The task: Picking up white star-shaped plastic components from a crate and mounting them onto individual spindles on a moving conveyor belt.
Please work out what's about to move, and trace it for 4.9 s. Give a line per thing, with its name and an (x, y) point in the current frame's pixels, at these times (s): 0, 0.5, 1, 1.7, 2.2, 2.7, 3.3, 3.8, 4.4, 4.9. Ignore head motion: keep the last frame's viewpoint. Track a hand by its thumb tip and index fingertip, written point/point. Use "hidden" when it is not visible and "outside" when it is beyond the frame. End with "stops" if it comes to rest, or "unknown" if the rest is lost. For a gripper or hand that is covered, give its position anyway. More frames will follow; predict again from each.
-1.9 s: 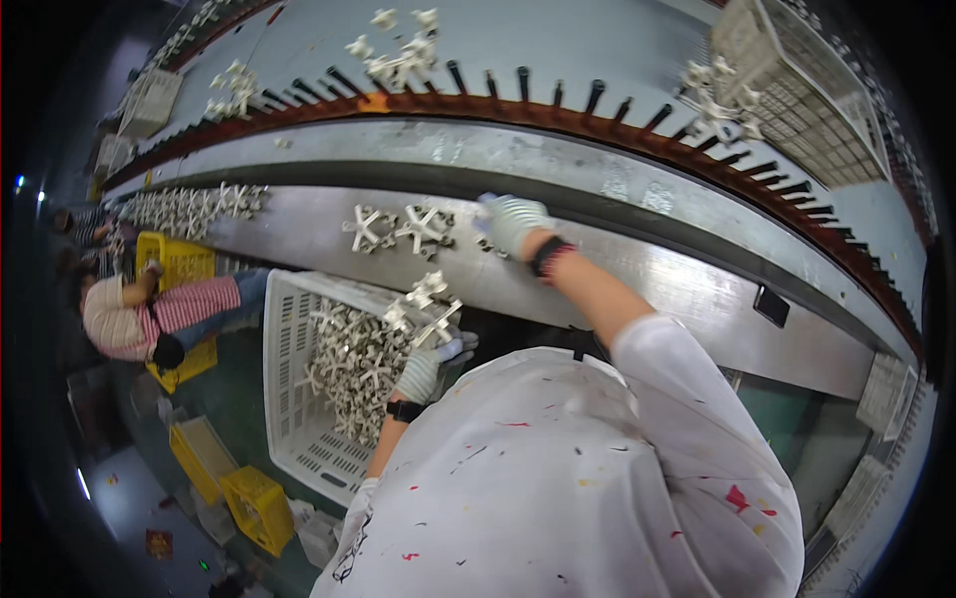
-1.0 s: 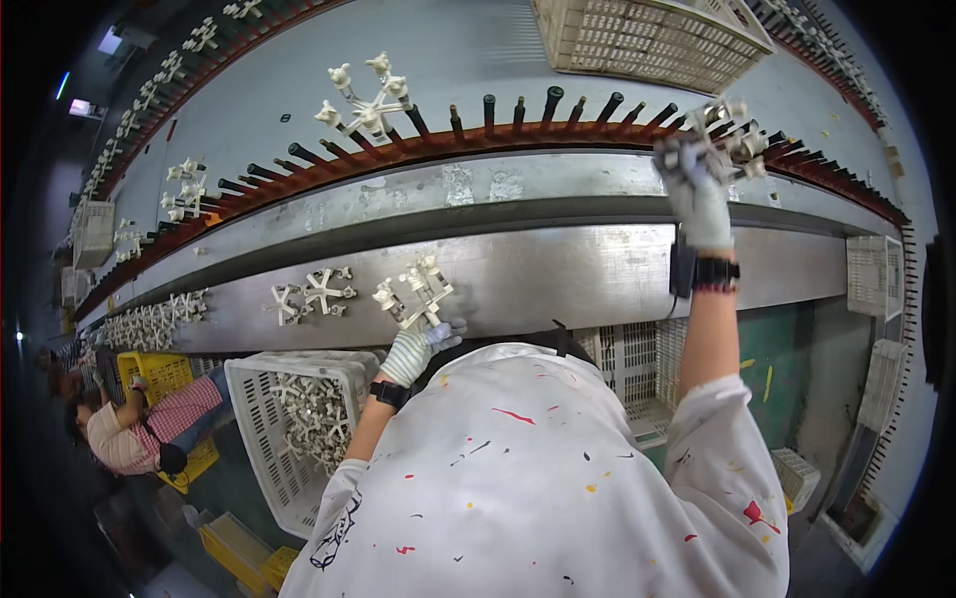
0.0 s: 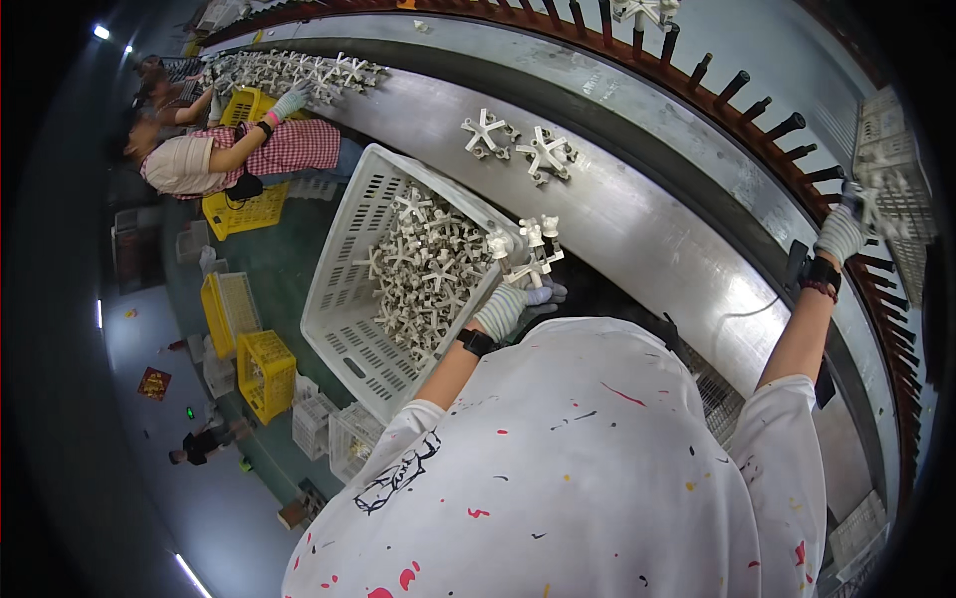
white star-shaped plastic component: (527, 250) (478, 235) (554, 242) (704, 280) (675, 223) (754, 245) (920, 285) (905, 252) hidden hidden
white star-shaped plastic component: (887, 206) (831, 113) (831, 113) (831, 113) (831, 113) (831, 113) (831, 113) hidden hidden hidden
white star-shaped plastic component: (547, 154) (540, 153) (652, 225) (908, 236) (866, 177) (739, 36) (739, 36) (739, 36) hidden hidden
left hand: (551, 292)/(550, 283) (505, 279)/(513, 269) (564, 284)/(564, 278) (685, 314)/(685, 299) (685, 274)/(682, 260) (727, 286)/(728, 273) (719, 329)/(719, 319) (626, 354)/(628, 346) (372, 280)/(369, 272) (369, 296)/(367, 303)
right hand: (847, 190)/(851, 193) (549, 155)/(552, 150) (698, 247)/(688, 233) (883, 243)/(889, 239) (848, 197)/(850, 190) (744, 293)/(738, 271) (885, 281)/(891, 271) (864, 247)/(874, 248) (468, 254)/(471, 249) (492, 250)/(496, 250)

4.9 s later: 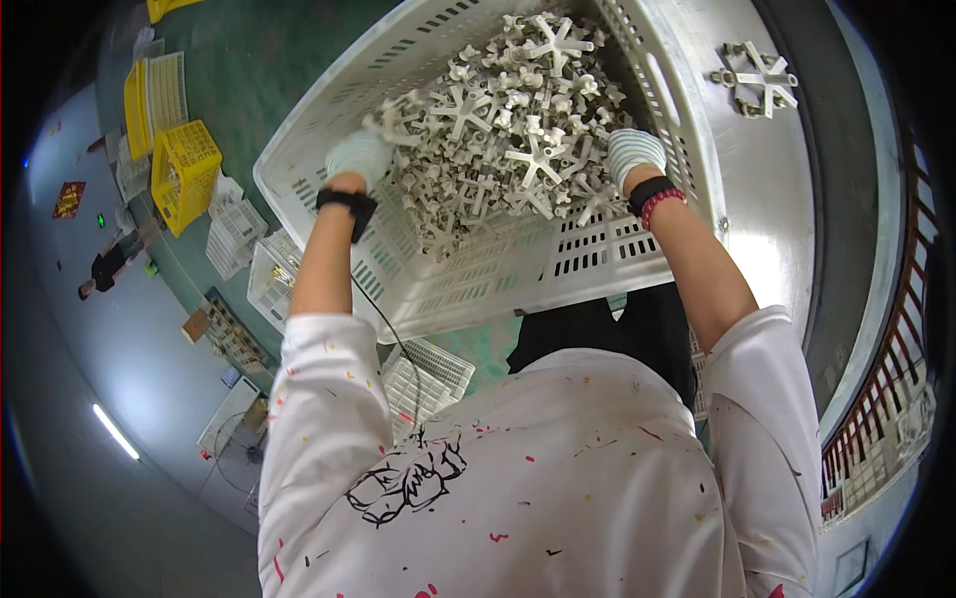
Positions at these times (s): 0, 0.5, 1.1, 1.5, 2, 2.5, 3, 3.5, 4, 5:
white star-shaped plastic component: (600, 167) (718, 285) (827, 558) (863, 515) (869, 508) (869, 508) (869, 508) (869, 508) (869, 508) hidden
white star-shaped plastic component: hidden hidden (623, 293) (797, 476) (804, 526) (809, 539) (841, 500) (842, 497) (850, 495) (850, 495)
white star-shaped plastic component: (397, 120) (530, 266) (700, 516) (782, 592) outside (785, 567) (786, 560) (775, 568) (786, 544) (814, 504)
left hand: (392, 138)/(379, 146) (552, 162)/(558, 159) (550, 250)/(555, 253) (763, 458)/(756, 445) (782, 508)/(776, 496) (782, 509)/(786, 498) (784, 498)/(788, 471) (778, 508)/(778, 490) (762, 505)/(764, 499) (723, 472)/(724, 465)
right hand: (624, 148)/(624, 148) (689, 267)/(697, 280) (848, 485)/(846, 486) (870, 444)/(867, 438) (829, 442)/(824, 432) (804, 507)/(807, 497) (837, 473)/(838, 470) (832, 471)/(834, 465) (787, 520)/(788, 508) (807, 499)/(811, 491)

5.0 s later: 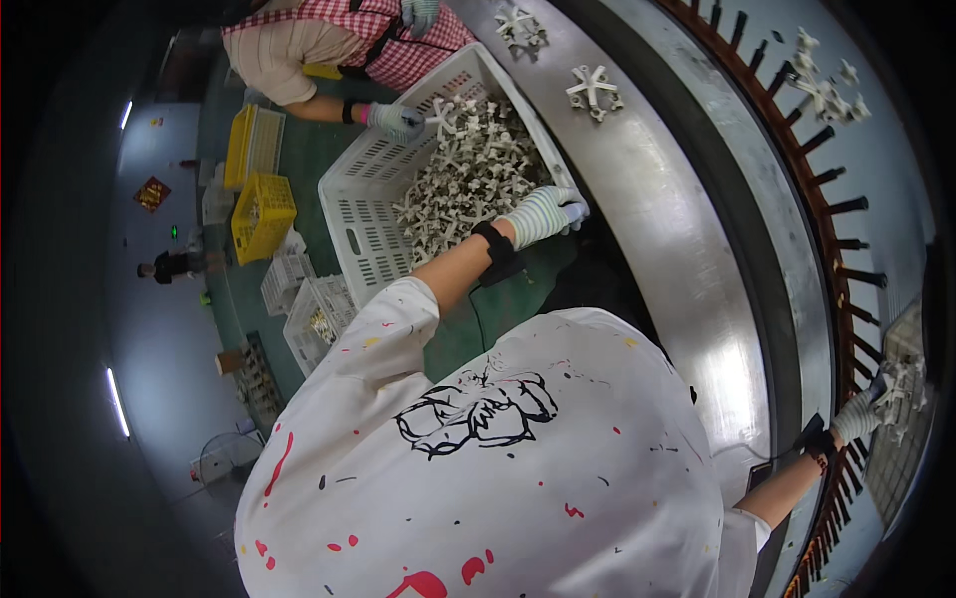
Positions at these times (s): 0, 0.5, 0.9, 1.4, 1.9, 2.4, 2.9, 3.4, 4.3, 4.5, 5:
white star-shaped plastic component: (901, 392) (901, 386) (897, 332) (866, 218) (736, 45) (736, 45) (736, 45) (736, 45) (736, 45) (736, 45) hidden
white star-shaped plastic component: hidden hidden hidden (471, 143) (582, 72) (654, 216) (676, 276) (694, 304) (784, 97) (786, 81) hidden
white star-shaped plastic component: hidden hidden (506, 191) (449, 115) (481, 50) (662, 187) (720, 305) (741, 383) (853, 504) (868, 446) (858, 357)
left hand: (582, 211)/(587, 215) (483, 218)/(479, 215) (516, 242)/(506, 242) (469, 186)/(477, 194) (556, 174)/(569, 162) (627, 218)/(636, 197) (662, 242)/(662, 242) (683, 264)/(682, 258) (798, 161)/(799, 153) (775, 141)/(781, 125) (740, 83)/(735, 81)
right hand: (883, 380)/(884, 377) (856, 358)/(861, 362) (611, 164)/(608, 166) (487, 170)/(489, 183) (557, 154)/(557, 150) (662, 238)/(646, 236) (700, 331)/(682, 329) (723, 373)/(708, 379) (843, 440)/(843, 439) (843, 400)/(843, 403) (823, 340)/(828, 348)

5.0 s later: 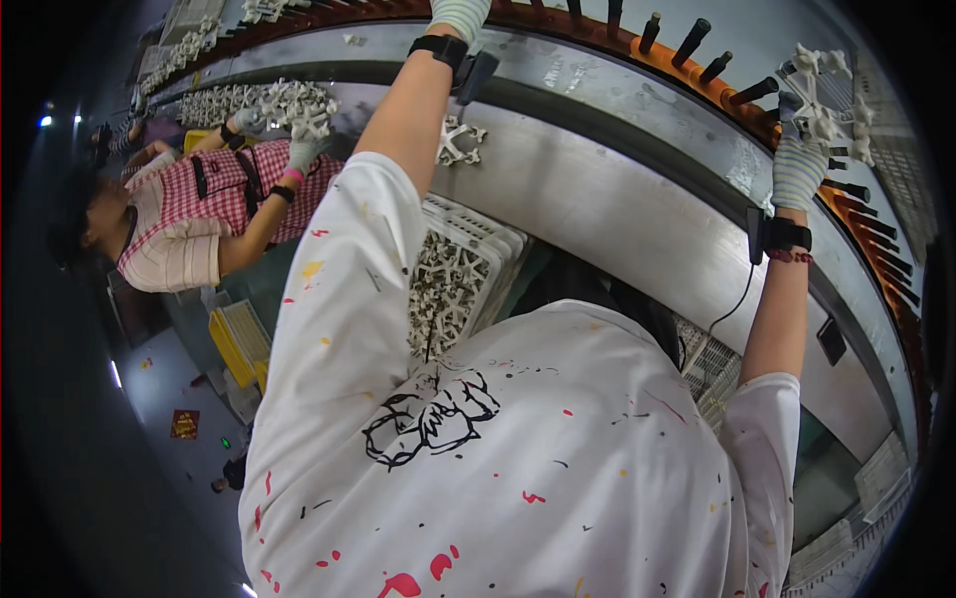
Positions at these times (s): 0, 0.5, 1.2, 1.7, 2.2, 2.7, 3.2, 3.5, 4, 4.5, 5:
white star-shaped plastic component: (459, 142) (459, 142) (452, 164) (749, 299) (868, 449) hidden hidden (900, 309) stops
white star-shaped plastic component: (826, 102) (765, 47) outside outside outside outside hidden hidden hidden hidden hidden
white star-shaped plastic component: hidden hidden hidden (448, 268) (880, 152) (880, 157) (886, 190) hidden hidden hidden hidden
white star-shaped plastic component: hidden hidden hidden hidden hidden hidden hidden hidden hidden (529, 390) (518, 420)
white star-shaped plastic component: hidden hidden hidden hidden hidden hidden hidden hidden hidden (581, 309) (552, 381)
left hand: outside (417, 78)/(428, 69) (410, 272)/(402, 266) (458, 314)/(468, 294) (853, 162)/(860, 151) (848, 158)/(842, 130) (796, 312)/(800, 300) (572, 377)/(573, 368) (578, 368)/(580, 364) (551, 401)/(551, 398) (505, 435)/(512, 426)
right hand: (783, 116)/(794, 118) (549, 160)/(549, 143) (465, 150)/(485, 144) (745, 319)/(730, 311) (837, 406)/(840, 393) unknown

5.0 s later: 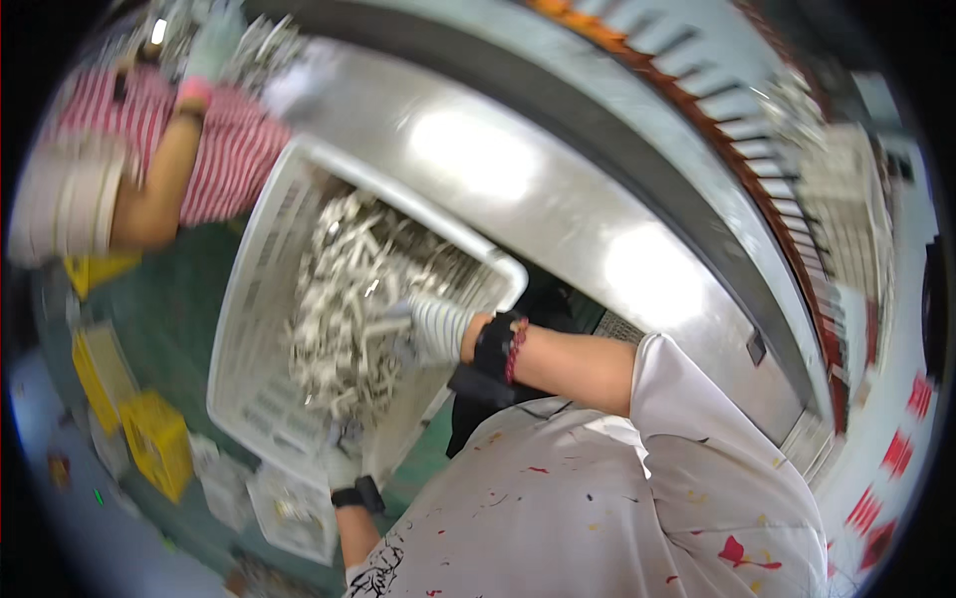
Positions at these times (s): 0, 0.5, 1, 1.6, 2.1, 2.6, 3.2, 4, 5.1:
white star-shaped plastic component: (344, 396) (803, 373) (876, 317) (863, 296) (845, 261) (858, 257) (858, 257) (858, 257) hidden
white star-shaped plastic component: (373, 306) (769, 317) (794, 333) (857, 367) (835, 298) (823, 228) stops
white star-shaped plastic component: hidden (602, 268) (628, 281) (628, 281) (628, 281) (642, 284) (719, 279) (730, 285) (786, 296)
white star-shaped plastic component: hidden (641, 230) (683, 270) (694, 281) (694, 281) (695, 278) (732, 311) (827, 307) (804, 249)
left hand: (332, 420)/(340, 410) (622, 346)/(616, 323) (790, 241)/(791, 231) (781, 201)/(778, 189) (753, 166)/(745, 154) (686, 302)/(680, 295) (750, 313)/(738, 307) (735, 320)/(729, 309) (761, 314)/(753, 302)
right hand: (383, 313)/(381, 320) (713, 308)/(708, 311) (752, 321)/(747, 317) (823, 329)/(823, 326) (801, 272)/(801, 269) (721, 289)/(720, 290) (756, 333)/(749, 330) (819, 304)/(818, 302) (773, 292)/(770, 283)

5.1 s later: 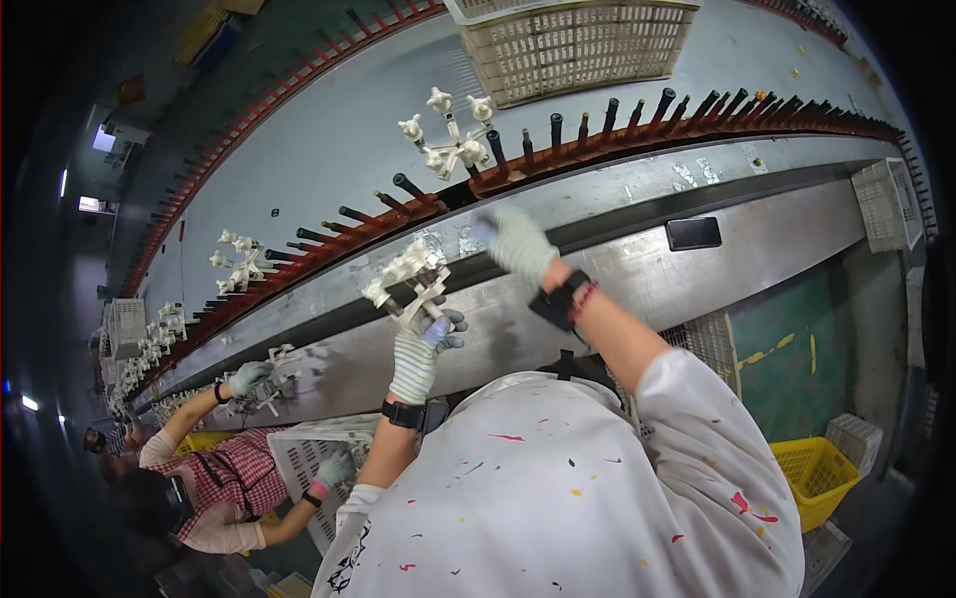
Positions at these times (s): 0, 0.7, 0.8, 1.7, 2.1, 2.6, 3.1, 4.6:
white star-shaped plastic component: (408, 284) (704, 68) (682, 56) (585, 67) stops
white star-shaped plastic component: hidden (342, 328) (342, 328) (342, 328) (342, 328) (429, 247) (599, 187) (579, 58)
left hand: (452, 319)/(450, 304) (531, 313)/(535, 303) (526, 324)/(527, 315) (457, 415)/(458, 410) (428, 414)/(422, 412) (419, 394)/(418, 390) (438, 405)/(434, 410) (602, 225)/(606, 233)
right hand: (478, 240)/(479, 224) (678, 98)/(680, 88) (674, 106)/(673, 90) (530, 223)/(525, 221) (420, 267)/(410, 251) (447, 245)/(452, 241) (644, 218)/(638, 215) (639, 191)/(639, 212)

